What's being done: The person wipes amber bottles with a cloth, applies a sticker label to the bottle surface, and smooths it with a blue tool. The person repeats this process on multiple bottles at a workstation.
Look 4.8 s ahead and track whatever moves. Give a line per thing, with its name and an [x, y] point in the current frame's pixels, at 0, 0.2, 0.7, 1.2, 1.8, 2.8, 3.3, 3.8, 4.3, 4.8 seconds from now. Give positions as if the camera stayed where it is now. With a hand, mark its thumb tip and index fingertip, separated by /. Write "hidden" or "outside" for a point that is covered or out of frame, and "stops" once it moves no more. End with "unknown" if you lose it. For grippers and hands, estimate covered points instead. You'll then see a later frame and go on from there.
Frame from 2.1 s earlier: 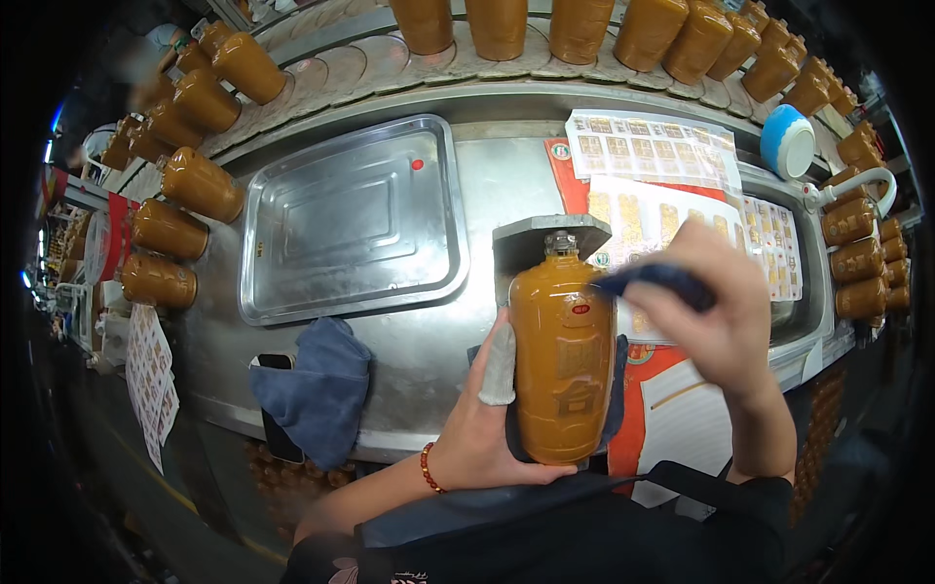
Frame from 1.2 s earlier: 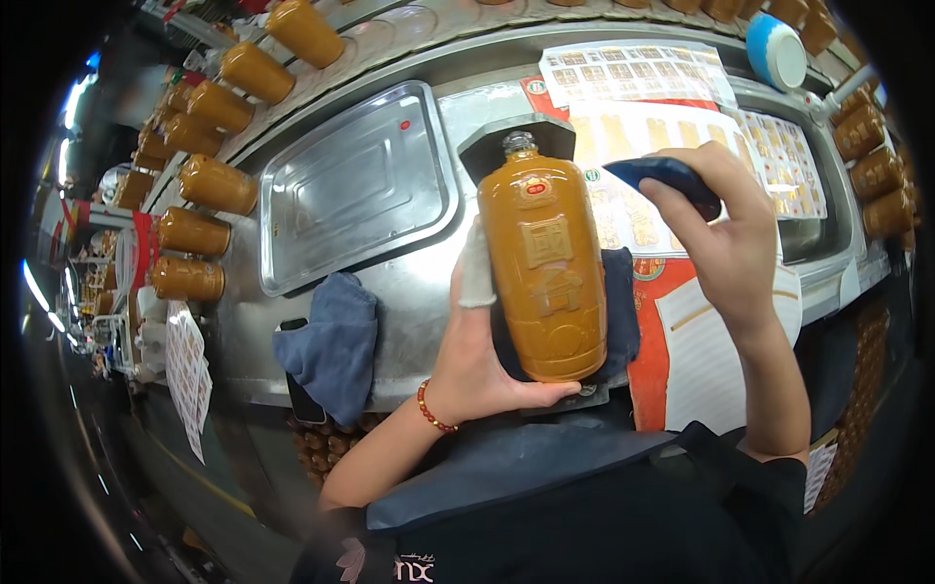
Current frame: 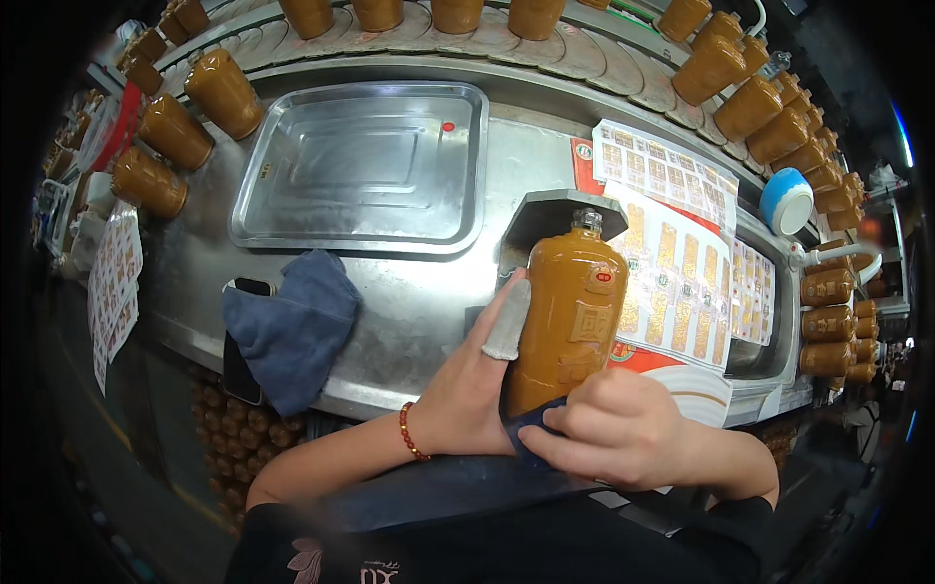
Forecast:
amber bottle with gold characters: [570, 318] [562, 331] [564, 321] [561, 328] [561, 327] [574, 330] [554, 334] [555, 299] [557, 330] [559, 326]
blue scraper card: [535, 432] [661, 247] [535, 437] [579, 380] [576, 394] [615, 326] [606, 332] [787, 272] [732, 302] [763, 315]
pink and gold label strip: [706, 302] [706, 302] [706, 302] [706, 302] [706, 302] [706, 302] [706, 302] [706, 302] [707, 297] [744, 305]
left hand: [551, 436]/[535, 281] [546, 439]/[534, 283] [544, 437]/[531, 283] [542, 436]/[529, 280] [548, 432]/[531, 278] [570, 432]/[557, 290] [565, 450]/[545, 287] [549, 430]/[585, 354] [524, 429]/[543, 329] [496, 424]/[491, 339]
right hand: [565, 456]/[540, 446] [647, 258]/[648, 236] [565, 446]/[544, 444] [603, 403]/[593, 372] [602, 406]/[588, 383] [608, 342]/[593, 319] [599, 340]/[578, 322] [805, 261]/[800, 243] [720, 265]/[718, 275] [765, 276]/[767, 275]

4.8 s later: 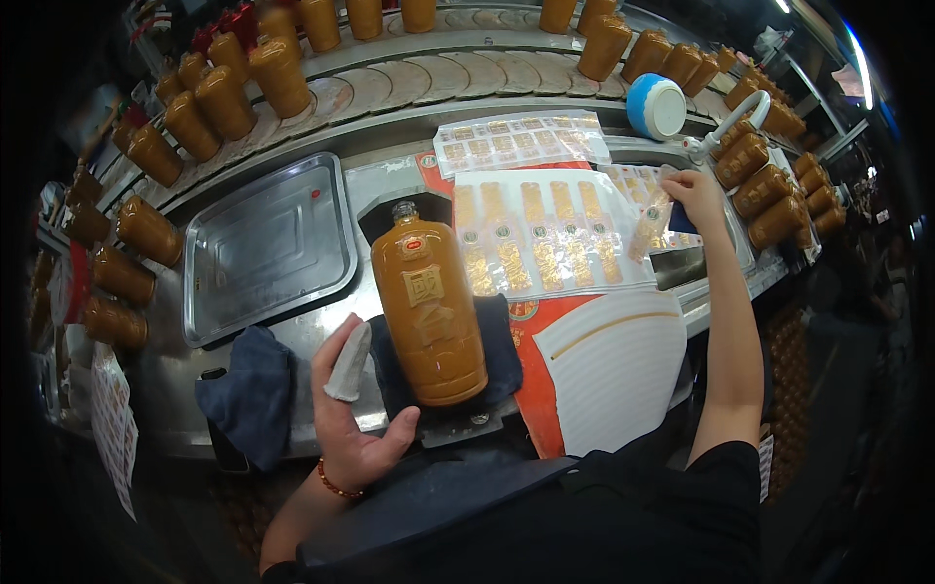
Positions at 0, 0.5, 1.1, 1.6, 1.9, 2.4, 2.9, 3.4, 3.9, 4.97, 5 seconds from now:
blue scraper card: [682, 219] [648, 279] [546, 414] [541, 406] [540, 403] [537, 401] [533, 396] [531, 389] [527, 400] [512, 395] [513, 395]
pink and gold label strip: [652, 219] [555, 461] [485, 371] [477, 368] [477, 367] [477, 366] [475, 365] [473, 366] [444, 370] stops
left hand: [414, 410]/[367, 334] [516, 499]/[538, 412] [414, 391]/[410, 352] [407, 386]/[395, 344] [408, 385]/[395, 342] [407, 385]/[394, 342] [409, 380]/[390, 335] [390, 366]/[329, 308] [454, 411]/[387, 290] [441, 360]/[396, 293] [441, 359]/[397, 293]
right hand: [663, 183]/[668, 182] [563, 463]/[578, 448] [521, 362]/[533, 359] [512, 352]/[525, 353] [510, 349]/[522, 351] [509, 347]/[517, 349] [504, 343]/[511, 345] [506, 335]/[507, 323] [484, 358]/[480, 309] [475, 341]/[471, 308] [475, 341]/[470, 307]

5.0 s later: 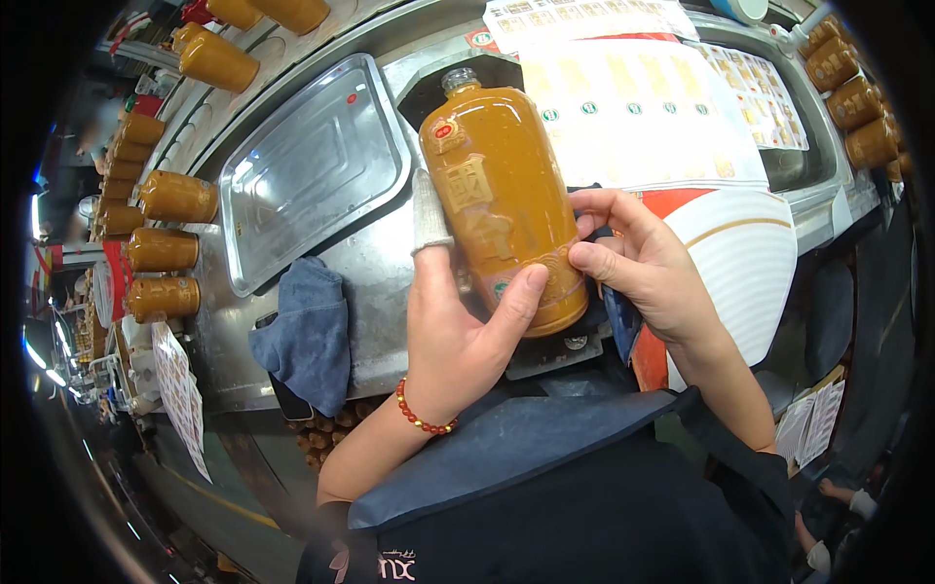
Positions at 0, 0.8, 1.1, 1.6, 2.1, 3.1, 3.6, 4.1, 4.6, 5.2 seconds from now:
blue scraper card: [619, 318] [625, 305] [603, 225] [612, 230] [602, 257] [679, 306] [675, 284] [667, 279] [665, 283] [672, 277]
pink and gold label strip: [523, 282] [532, 277] [526, 270] [523, 272] [520, 279] [529, 280] [540, 277] [539, 276] [537, 275] [555, 267]
left hand: [530, 274]/[465, 192] [523, 274]/[457, 193] [519, 273]/[457, 188] [509, 268]/[440, 191] [552, 350]/[440, 183] [551, 319]/[457, 183] [530, 287]/[470, 196] unknown
right hand: [573, 249]/[562, 204] [593, 217]/[571, 205] [610, 233]/[598, 175] [614, 222]/[607, 210] [607, 257]/[601, 231] [665, 320]/[671, 286] [671, 290]/[675, 245] [665, 283]/[670, 243] [662, 285]/[666, 240] [672, 274]/[677, 228]

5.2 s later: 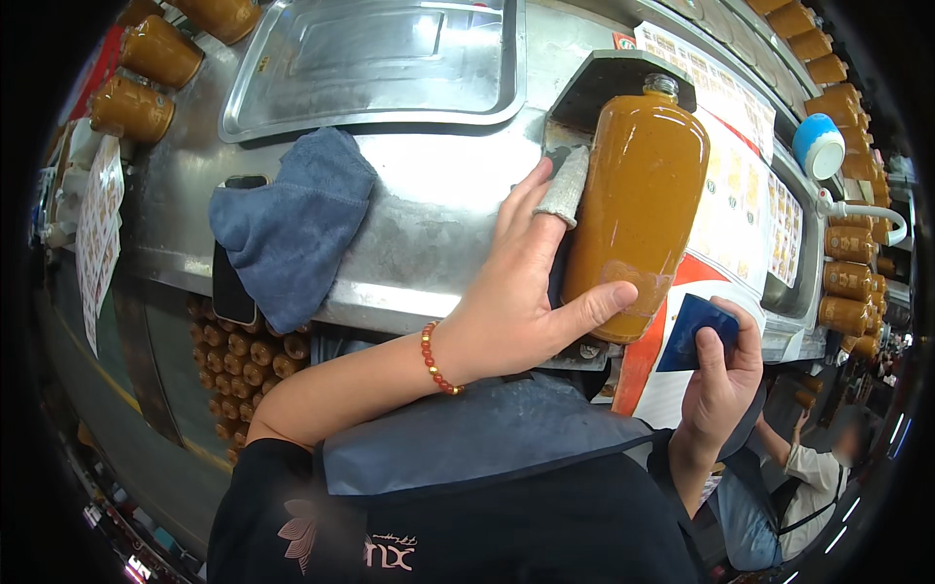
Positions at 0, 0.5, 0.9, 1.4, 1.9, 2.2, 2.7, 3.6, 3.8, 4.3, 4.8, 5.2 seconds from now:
amber bottle with gold characters: [637, 212] [641, 211] [640, 211] [644, 204] [640, 216] [640, 211] [633, 211] [625, 211] [630, 209] [617, 204] [623, 207] [621, 210]
blue scraper card: [695, 333] [659, 345] [710, 330] [631, 330] [757, 256] [748, 264] [661, 332] [671, 328] [717, 309] [604, 367] [629, 366] [653, 357]
pink and gold label strip: [633, 282] [635, 286] [642, 288] [642, 283] [637, 294] [628, 294] [615, 290] [625, 295] [629, 294] [615, 285] [621, 295] [624, 291]
left hand: [630, 324]/[574, 237] [620, 347]/[575, 260] [614, 353]/[567, 267] [610, 331]/[582, 251] [605, 344]/[605, 210] [616, 324]/[641, 187] [598, 325]/[607, 170] [593, 325]/[606, 168] [599, 344]/[587, 157] [614, 297]/[596, 161] [598, 330]/[576, 160] [596, 284]/[578, 158]
right hand: [699, 332]/[716, 299] [642, 385]/[643, 353] [683, 339]/[710, 314] [623, 386]/[606, 344] [735, 258]/[750, 230] [731, 259]/[744, 238] [677, 316]/[680, 290] [662, 328]/[676, 309] [706, 307]/[722, 290] [587, 382]/[606, 359] [617, 380]/[622, 337] [675, 275]/[654, 250]

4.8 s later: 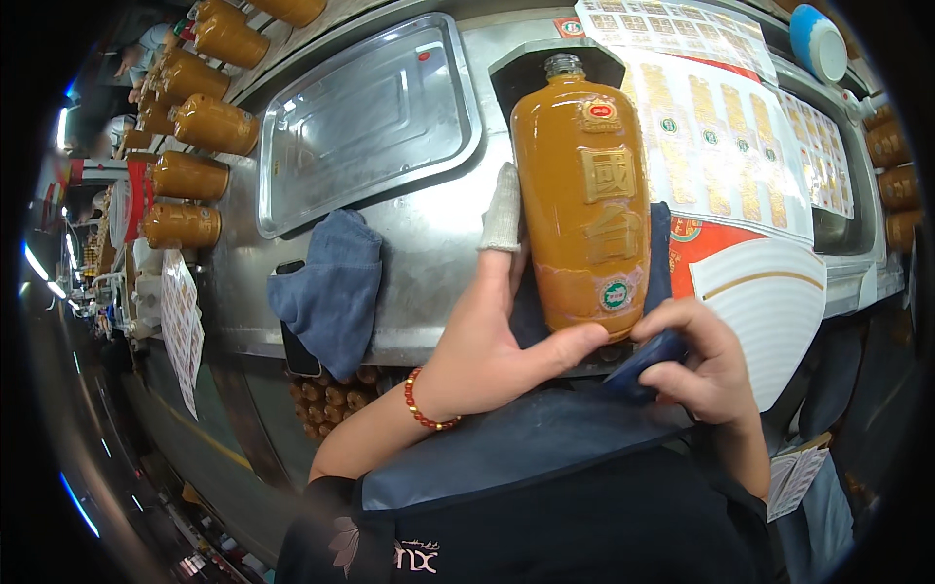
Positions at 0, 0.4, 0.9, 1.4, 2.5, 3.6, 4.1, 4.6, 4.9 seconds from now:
blue scraper card: [647, 364] [668, 350] [657, 348] [657, 358] [670, 369] [668, 372] [700, 289] [640, 330] [631, 336]
left hand: [591, 335]/[521, 176] [579, 289]/[530, 170] [587, 284]/[544, 182] [575, 275]/[535, 182] [597, 314]/[543, 227] [607, 329]/[540, 204] [614, 315]/[556, 222] [619, 351]/[537, 198] [609, 350]/[529, 191]
right hand: [635, 381]/[635, 335] [668, 255]/[648, 233] [648, 251]/[632, 210] [612, 280]/[628, 215] [628, 302]/[630, 222] [628, 317]/[640, 222] [682, 297]/[699, 226] [662, 348]/[643, 315] [670, 339]/[649, 308]

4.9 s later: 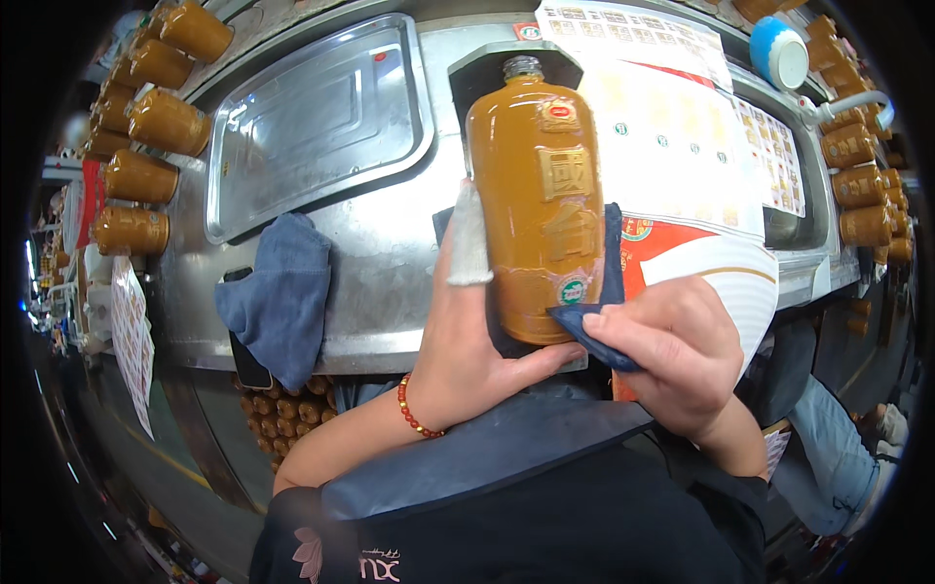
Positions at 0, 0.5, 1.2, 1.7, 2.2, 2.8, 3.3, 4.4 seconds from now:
amber bottle with gold characters: [536, 207] [554, 153] [554, 153] [554, 153] [554, 153] [554, 153] [545, 207] [544, 203]
blue scraper card: [589, 333] [594, 271] [717, 359] [724, 384] [668, 379] [648, 327] [600, 320] [555, 278]
pink and gold label strip: [564, 289] [566, 288] [566, 288] [566, 288] [566, 288] [566, 288] [565, 290] [544, 296]
blue-gray wiping cloth: [278, 299] [284, 276] [578, 229] [524, 214] [551, 216] [287, 286] [287, 302] [287, 302]
left hand: [565, 349]/[485, 192] [309, 307]/[282, 277] [574, 301]/[599, 275] [569, 313]/[559, 305] [554, 315]/[583, 297] [354, 324]/[278, 256] [573, 349]/[518, 184] [577, 356]/[492, 193]
right hand: [627, 334]/[607, 304] [602, 290]/[607, 260] [702, 365]/[737, 342] [692, 376]/[719, 370] [651, 378]/[680, 363] [644, 345]/[651, 318] [615, 347]/[593, 313] [595, 265]/[571, 253]

